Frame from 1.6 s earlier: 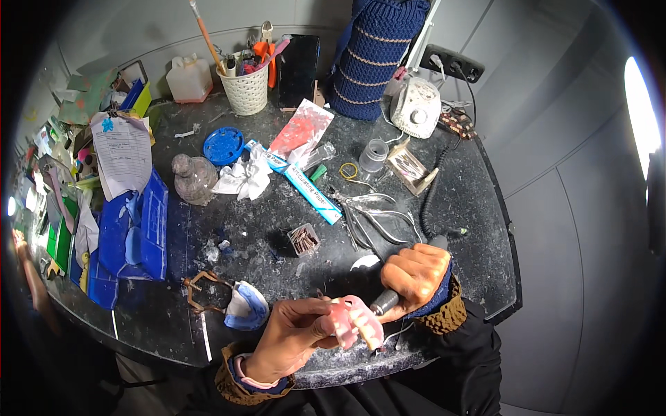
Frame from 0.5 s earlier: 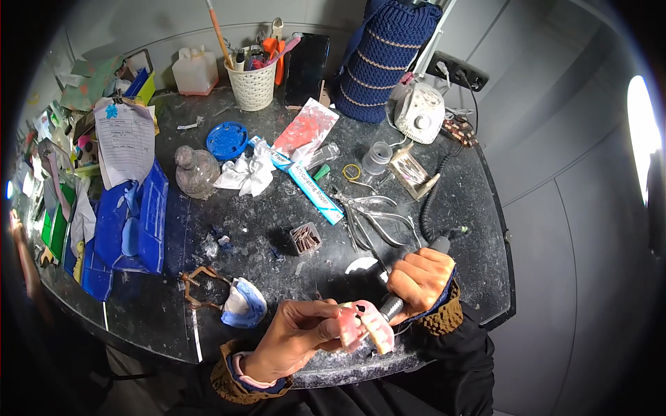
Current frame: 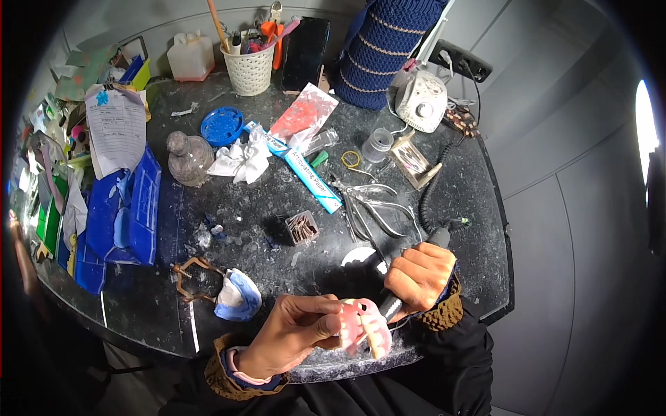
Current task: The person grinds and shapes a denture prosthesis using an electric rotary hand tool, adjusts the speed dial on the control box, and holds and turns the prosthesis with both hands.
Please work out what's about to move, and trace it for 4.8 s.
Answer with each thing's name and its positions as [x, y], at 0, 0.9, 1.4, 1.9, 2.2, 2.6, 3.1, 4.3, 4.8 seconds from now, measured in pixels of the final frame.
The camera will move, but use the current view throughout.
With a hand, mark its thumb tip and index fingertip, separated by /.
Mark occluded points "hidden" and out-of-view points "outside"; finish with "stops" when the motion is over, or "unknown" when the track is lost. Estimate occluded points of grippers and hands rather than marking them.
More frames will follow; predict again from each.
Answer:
pink denture: [363, 323] [374, 329] [374, 333] [376, 334] [375, 333] [376, 334] [374, 334] [370, 328] [354, 334]
left hand: [334, 320]/[354, 310] [342, 324]/[358, 307] [344, 327]/[359, 314] [339, 329]/[352, 315] [338, 329]/[353, 313] [340, 328]/[352, 315] [337, 325]/[351, 311] [334, 320]/[351, 303] [327, 321]/[342, 303]
right hand: [372, 308]/[404, 281] [396, 292]/[406, 280] [392, 295]/[406, 278] [390, 295]/[408, 276] [399, 298]/[411, 276] [395, 292]/[410, 276] [401, 292]/[410, 277] [402, 289]/[411, 284] [373, 306]/[407, 282]

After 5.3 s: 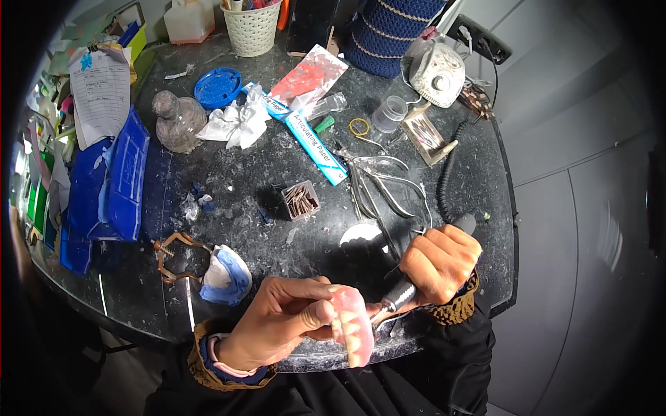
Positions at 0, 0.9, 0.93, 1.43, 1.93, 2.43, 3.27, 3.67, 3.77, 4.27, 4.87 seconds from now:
pink denture: [353, 323] [295, 227] [293, 227] [315, 286] [320, 276] stops
gray rotary handpiece: [406, 289] [413, 219] [417, 210] [402, 161] [412, 161] [423, 166] [433, 165] [436, 166] [433, 167] [437, 168] [439, 163]
left hand: [324, 319]/[344, 292] [285, 244]/[299, 239] [288, 251]/[294, 235] [352, 338]/[360, 318] outside outside unknown
right hand: [365, 302]/[422, 265] [373, 239]/[432, 221] [377, 224]/[433, 211] [388, 158]/[414, 159] [396, 156]/[421, 159] [402, 158]/[431, 164] [418, 160]/[441, 165] [418, 161]/[443, 164] [414, 161]/[441, 164] [416, 162]/[444, 165] [431, 163]/[449, 156]

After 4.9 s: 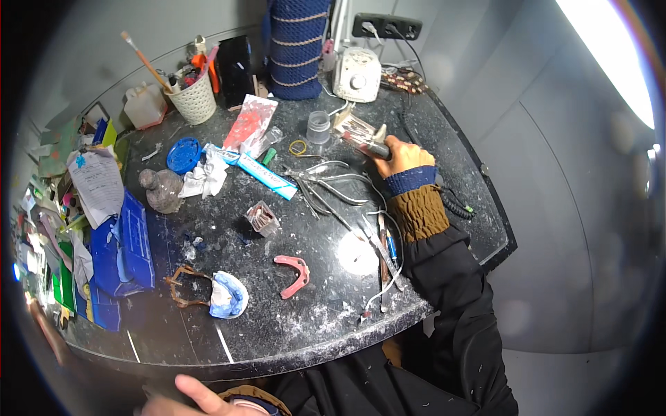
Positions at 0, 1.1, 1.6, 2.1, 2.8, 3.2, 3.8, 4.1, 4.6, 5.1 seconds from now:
pink denture: [300, 275] [300, 275] [300, 275] [300, 275] [305, 276] [309, 277] [303, 282] [305, 287] [310, 293] [309, 290]
gray rotary handpiece: [381, 151] [371, 82] [361, 87] [367, 85] [383, 79] [371, 169] [357, 243] [357, 249] [358, 252] [358, 256]
right hand: [372, 154]/[387, 142] [360, 92]/[367, 75] [361, 90]/[371, 77] [356, 93]/[365, 77] [356, 93]/[373, 69] [347, 197]/[377, 164] [341, 280]/[376, 227] stops

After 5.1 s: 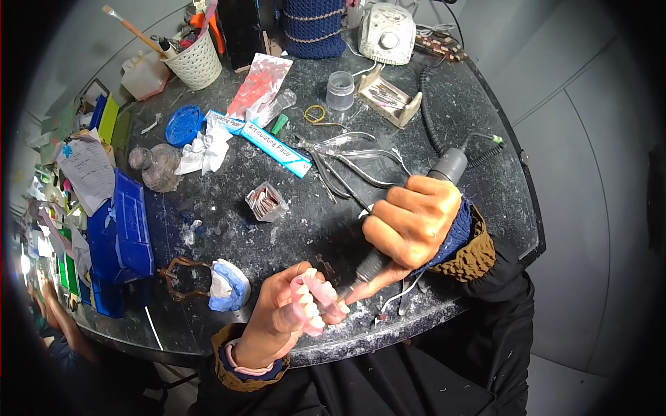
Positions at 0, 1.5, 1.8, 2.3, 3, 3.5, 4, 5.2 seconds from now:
pink denture: [314, 301] [308, 268] [331, 283] [335, 292] [342, 298] [346, 294] [342, 291] [354, 307]
gray rotary handpiece: [377, 261] [389, 260] [376, 243] [377, 254] [384, 259] [385, 260] [388, 258] [393, 266]
left hand: [300, 297]/[322, 289] [296, 280]/[316, 260] [320, 297]/[330, 271] [318, 304]/[330, 278] [325, 302]/[334, 302] [323, 305]/[323, 295] [327, 296]/[326, 290] [331, 320]/[333, 287]
right hand: [356, 288]/[400, 229] [366, 270]/[398, 236] [352, 289]/[394, 232] [355, 298]/[399, 240] [358, 299]/[404, 240] [359, 296]/[404, 239] [360, 294]/[412, 241] [364, 291]/[409, 244]

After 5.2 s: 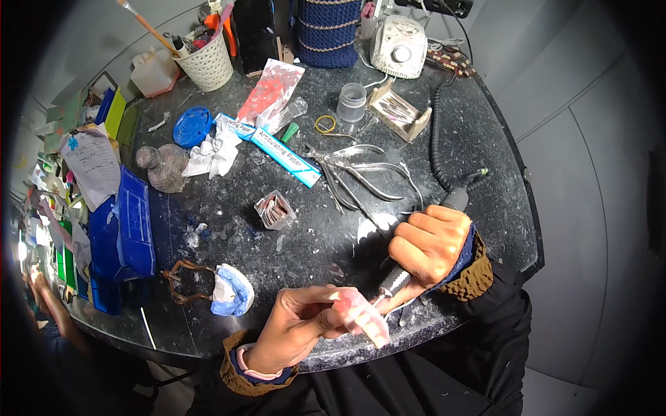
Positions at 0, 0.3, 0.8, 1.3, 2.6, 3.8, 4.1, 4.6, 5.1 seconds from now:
pink denture: [360, 315] [361, 318] [344, 306] [355, 301] [366, 300] [343, 324] [319, 311] stops
gray rotary handpiece: [400, 277] [398, 282] [403, 285] stops
left hand: [336, 328]/[340, 295] [336, 327]/[341, 296] [338, 309]/[351, 281] [334, 308]/[343, 295] [342, 314]/[351, 297] [327, 318]/[348, 295] [330, 312]/[338, 296] [323, 302]/[332, 288] [329, 312]/[336, 295]
right hand: [370, 300]/[416, 255] [371, 302]/[414, 256] [390, 278]/[415, 257] [398, 274]/[415, 257] [389, 283]/[411, 257] [380, 297]/[415, 257] [380, 296]/[415, 257] [376, 294]/[418, 258] [403, 277]/[416, 257]

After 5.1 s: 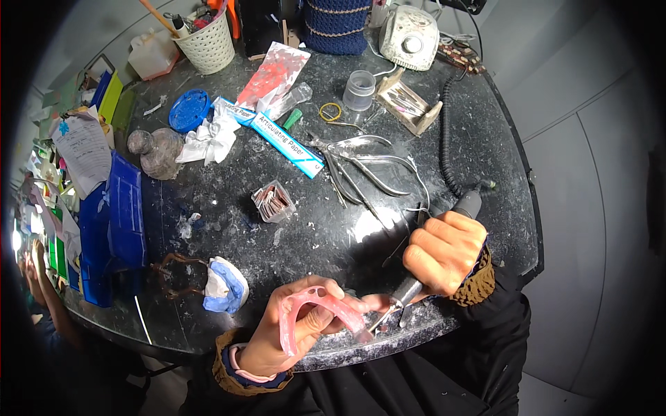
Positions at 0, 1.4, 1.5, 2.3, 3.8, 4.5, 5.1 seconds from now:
pink denture: [317, 308] [335, 330] [336, 331] [334, 328] [340, 317] [338, 314] [330, 308]
gray rotary handpiece: [411, 287] [416, 285] [415, 282] [411, 278] [407, 273] [403, 265] [404, 276]
left hand: [330, 313]/[338, 295] [348, 336]/[369, 302] [350, 338]/[369, 302] [348, 327]/[364, 298] [339, 320]/[353, 298] [334, 313]/[347, 285] [325, 308]/[336, 278]
right hand: [408, 277]/[423, 257] [380, 307]/[433, 259] [379, 305]/[434, 257] [376, 316]/[432, 258] stops

